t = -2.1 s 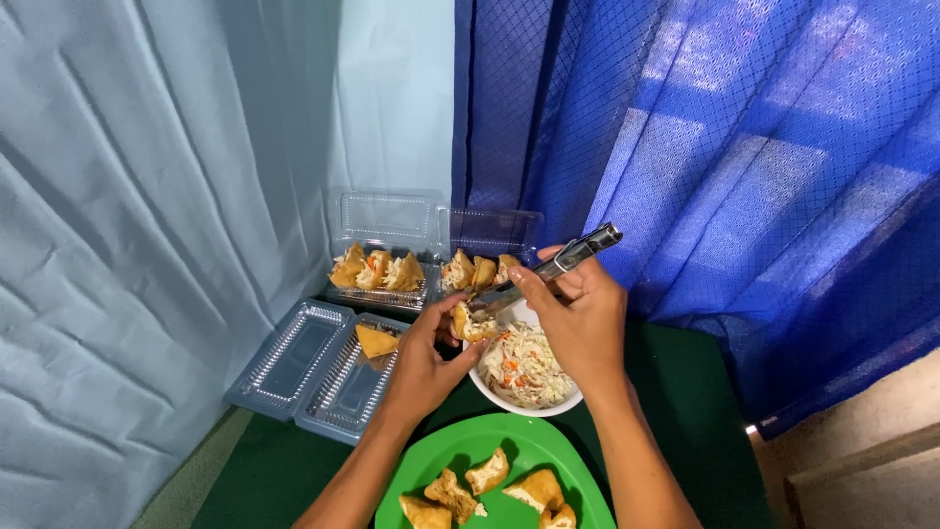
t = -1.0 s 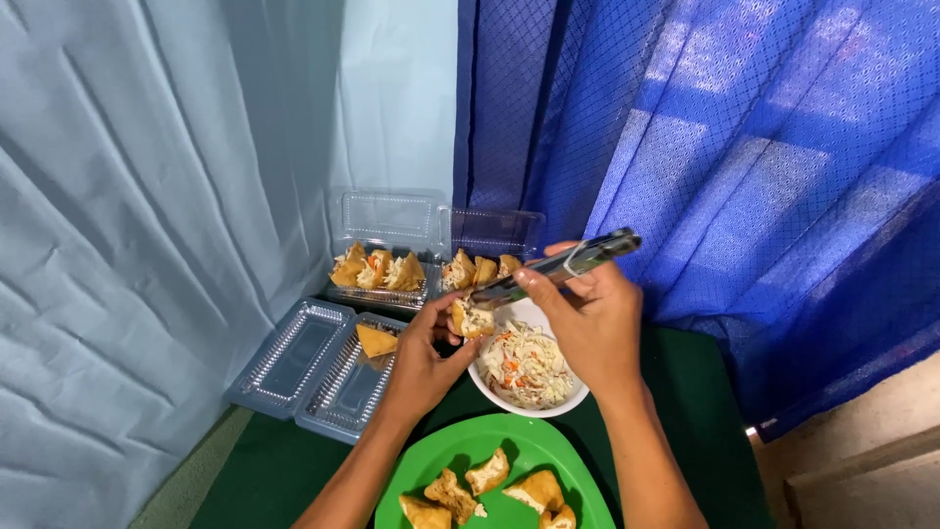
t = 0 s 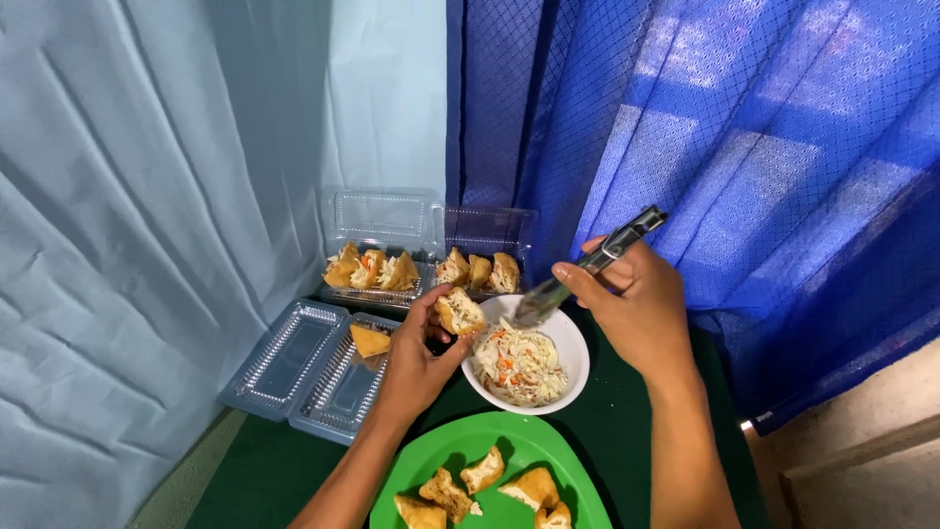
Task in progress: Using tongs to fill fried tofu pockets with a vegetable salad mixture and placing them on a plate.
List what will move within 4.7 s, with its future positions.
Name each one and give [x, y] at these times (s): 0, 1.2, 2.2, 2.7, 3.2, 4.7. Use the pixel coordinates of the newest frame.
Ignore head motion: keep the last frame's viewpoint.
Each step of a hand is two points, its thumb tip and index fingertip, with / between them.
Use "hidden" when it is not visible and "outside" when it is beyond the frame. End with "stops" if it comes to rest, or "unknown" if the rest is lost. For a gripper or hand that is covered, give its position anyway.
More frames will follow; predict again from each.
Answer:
metal tongs: [589, 266] [563, 261] [562, 294] [587, 263] [552, 268] [599, 267]
left hand: [469, 338]/[441, 287] [481, 346]/[458, 292] stops
right hand: [560, 270]/[585, 253] [536, 260]/[559, 245] [537, 301]/[559, 288] [568, 251]/[592, 247] [519, 268]/[545, 257] [570, 252]/[598, 254]

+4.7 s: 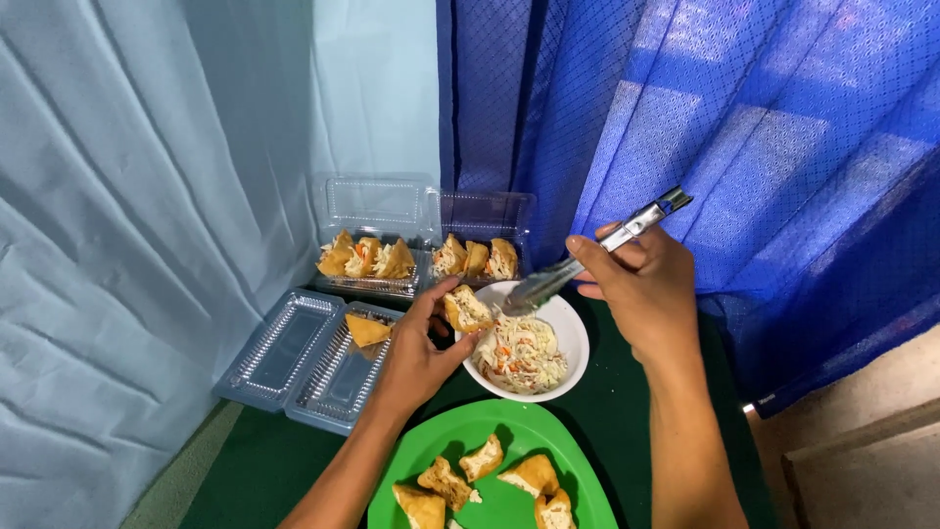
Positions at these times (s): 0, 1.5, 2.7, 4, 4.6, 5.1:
metal tongs: [595, 253] [453, 311] [555, 249] [545, 257] [558, 275] [537, 278]
fried tofu pocket: [467, 310] [392, 273] [462, 312] [456, 314] stops
left hand: [476, 338]/[451, 279] [411, 294]/[367, 241] [471, 339]/[445, 271] [476, 339]/[453, 274] [469, 335]/[443, 270] [470, 335]/[442, 269]
right hand: [564, 238]/[594, 240] [433, 340]/[442, 309] [528, 251]/[552, 237] [511, 262]/[537, 243] [532, 281]/[554, 259] [520, 289]/[530, 259]

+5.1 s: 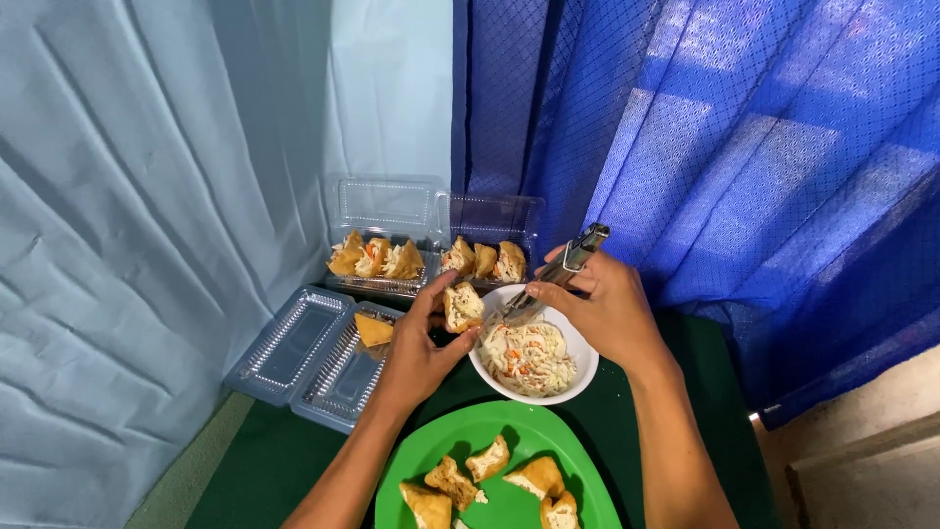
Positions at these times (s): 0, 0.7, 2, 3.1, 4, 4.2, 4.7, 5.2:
metal tongs: [548, 279] [550, 282] [572, 254] [554, 280] [601, 264] [597, 268] [554, 279] [586, 252]
right hand: [531, 290]/[541, 260] [531, 294]/[541, 263] [545, 245]/[574, 240] [527, 293]/[544, 262] [573, 264]/[600, 251] [570, 272]/[597, 250] [534, 290]/[547, 261] [575, 238]/[601, 232]

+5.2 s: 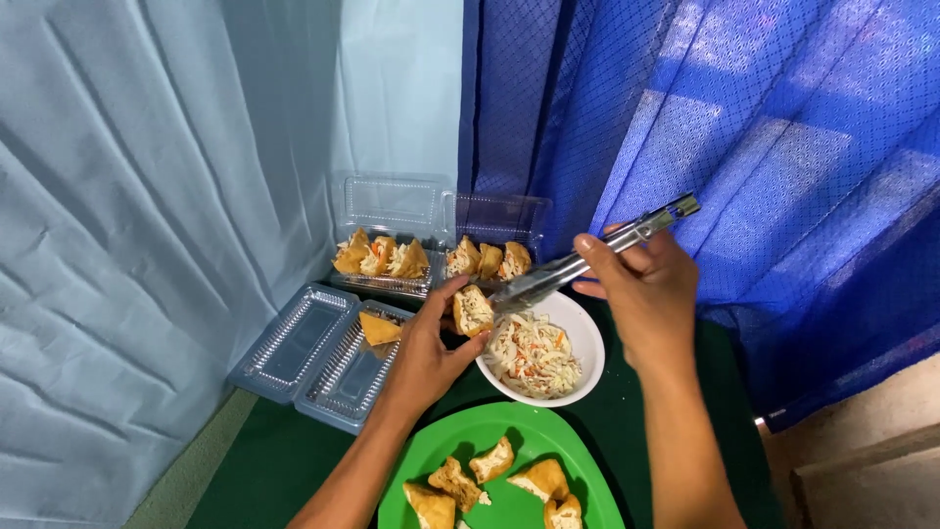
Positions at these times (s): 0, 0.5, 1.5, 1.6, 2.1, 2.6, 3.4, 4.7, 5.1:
metal tongs: [593, 254] [567, 255] [619, 265] [617, 262] [594, 271] [621, 258] [607, 249] [589, 278] [596, 258]
right hand: [583, 239]/[609, 234] [543, 251]/[577, 236] [598, 251]/[632, 261] [593, 250]/[630, 260] [567, 271]/[601, 263] [604, 246]/[638, 241] [582, 237]/[619, 232] [563, 277]/[595, 256] [586, 239]/[619, 233]

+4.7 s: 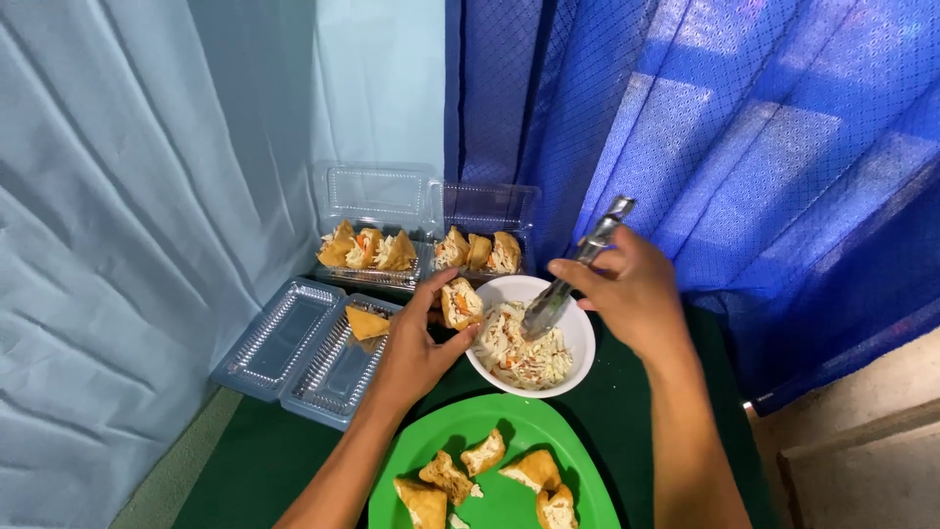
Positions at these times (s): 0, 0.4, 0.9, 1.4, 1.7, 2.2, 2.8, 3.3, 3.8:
metal tongs: [577, 267] [585, 247] [544, 255] [553, 249] [550, 247] [542, 248] [564, 279] [562, 281] [584, 245]
right hand: [551, 267]/[584, 245] [574, 228]/[608, 221] [528, 247]/[556, 236] [534, 243]/[568, 228] [524, 244]/[558, 228] [512, 250]/[547, 234] [544, 289]/[560, 260] [539, 296]/[555, 267] [575, 232]/[605, 224]

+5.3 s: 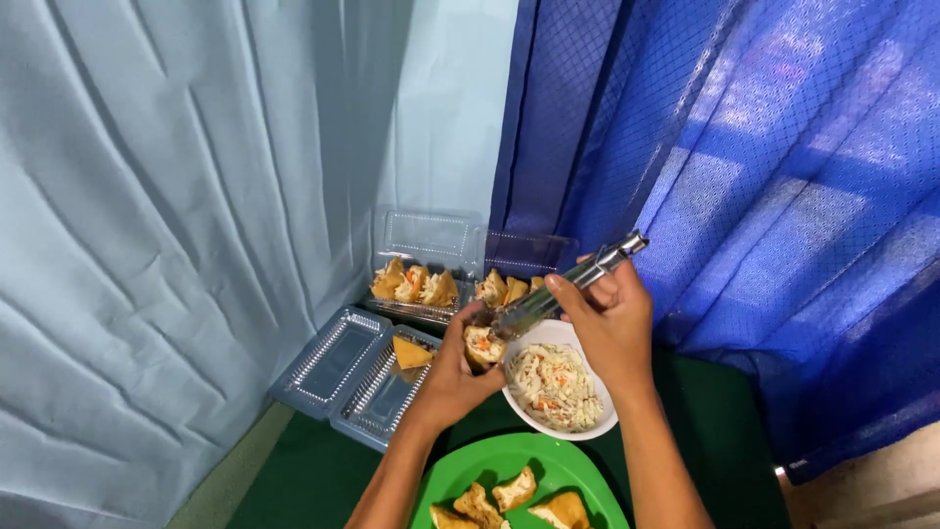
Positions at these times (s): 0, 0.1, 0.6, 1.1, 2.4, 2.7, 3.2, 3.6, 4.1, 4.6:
metal tongs: [567, 285] [570, 286] [580, 290] [577, 295] [587, 294] stops
fried tofu pocket: [483, 347] [485, 344] [483, 339] [480, 345] [492, 349] [495, 348] [499, 351] [508, 339] [511, 343] [506, 347]
left hand: [508, 369]/[483, 299] [500, 375]/[484, 306] [495, 355]/[471, 301] [498, 357]/[492, 327] [507, 366]/[499, 327] [506, 366]/[496, 328] [503, 368]/[492, 318] [497, 363]/[502, 322] [519, 366]/[515, 319] [513, 370]/[504, 328]
right hand: [547, 282]/[577, 261] [547, 285]/[576, 264] [572, 283]/[595, 276] [575, 283]/[596, 288] [584, 280]/[610, 290] [588, 280]/[613, 292] [588, 280]/[609, 282] [599, 276]/[622, 273] [592, 281]/[616, 285] [582, 284]/[610, 280]

